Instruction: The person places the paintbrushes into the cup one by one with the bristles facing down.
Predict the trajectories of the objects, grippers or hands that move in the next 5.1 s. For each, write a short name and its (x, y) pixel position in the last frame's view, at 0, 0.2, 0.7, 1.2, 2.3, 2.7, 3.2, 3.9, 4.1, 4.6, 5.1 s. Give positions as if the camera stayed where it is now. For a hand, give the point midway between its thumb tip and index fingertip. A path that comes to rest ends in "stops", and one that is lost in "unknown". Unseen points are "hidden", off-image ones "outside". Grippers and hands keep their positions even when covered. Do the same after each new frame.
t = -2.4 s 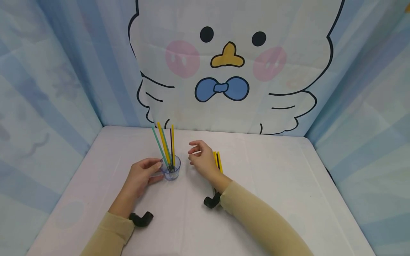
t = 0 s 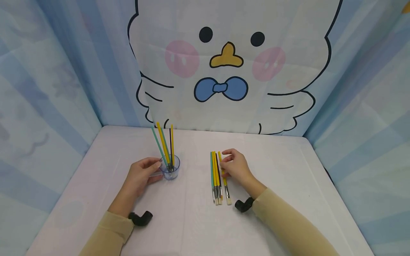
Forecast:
yellow paintbrush: (224, 178) (224, 178) (224, 178) (225, 177) (226, 176) (224, 173) (221, 170) (215, 164) (211, 162) (203, 157) (198, 150)
right hand: (221, 158) (223, 159) (223, 163) (222, 165) (223, 163) (222, 159) (220, 155) (216, 150) (213, 148) (208, 142) (204, 137)

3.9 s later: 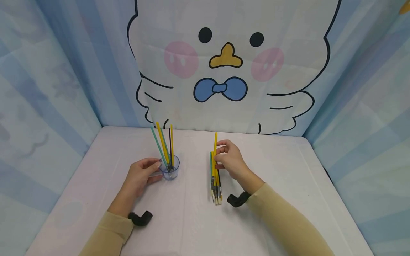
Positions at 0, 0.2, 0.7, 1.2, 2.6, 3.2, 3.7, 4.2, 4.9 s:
yellow paintbrush: (214, 164) (211, 162) (203, 157) (198, 150) (184, 142) (179, 145) (175, 148) (172, 148) (172, 147)
right hand: (215, 150) (213, 148) (207, 142) (204, 137) (190, 131) (183, 133) (178, 137) (176, 138) (182, 142)

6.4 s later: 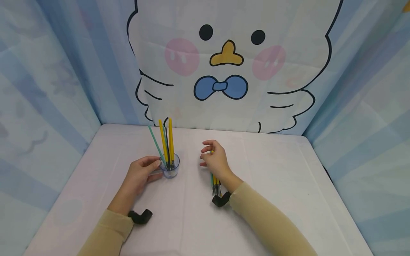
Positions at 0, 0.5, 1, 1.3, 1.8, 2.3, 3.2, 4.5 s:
thin dark blue paintbrush: (220, 186) (220, 186) (220, 186) (220, 186) (220, 186) (220, 186) (221, 176) (223, 174)
right hand: (203, 148) (210, 151) (217, 153) (220, 154) (220, 161) stops

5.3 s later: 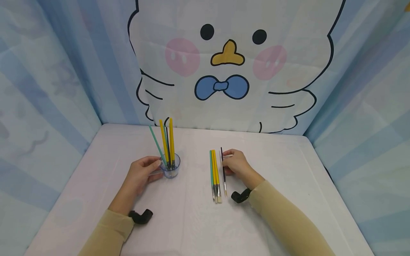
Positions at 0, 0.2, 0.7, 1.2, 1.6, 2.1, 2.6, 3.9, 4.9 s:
thin dark blue paintbrush: (224, 172) (223, 171) (219, 169) (212, 166) (208, 164) (203, 162) (200, 157) (184, 143) (177, 147)
right hand: (223, 158) (222, 158) (218, 154) (214, 151) (211, 150) (206, 148) (204, 145) (191, 132) (181, 137)

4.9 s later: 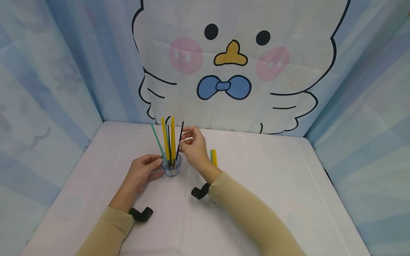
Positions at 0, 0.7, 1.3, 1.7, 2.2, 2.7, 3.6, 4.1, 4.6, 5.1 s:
yellow paintbrush: (216, 161) (216, 161) (216, 161) (216, 161) (216, 161) (216, 161) (216, 161) (216, 161) (216, 161) (222, 175)
right hand: (183, 136) (179, 138) (182, 141) (187, 143) (194, 147) (201, 148) (217, 152) (218, 159) stops

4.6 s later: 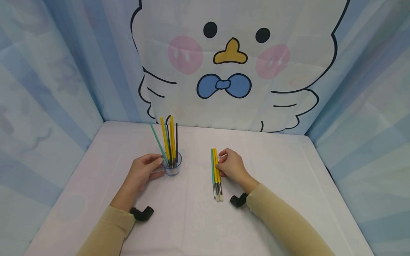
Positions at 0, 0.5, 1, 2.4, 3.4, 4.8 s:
yellow paintbrush: (218, 174) (219, 174) (221, 174) (213, 164) (200, 148) (184, 143)
right hand: (218, 161) (219, 161) (219, 161) (215, 149) (206, 136) (190, 133)

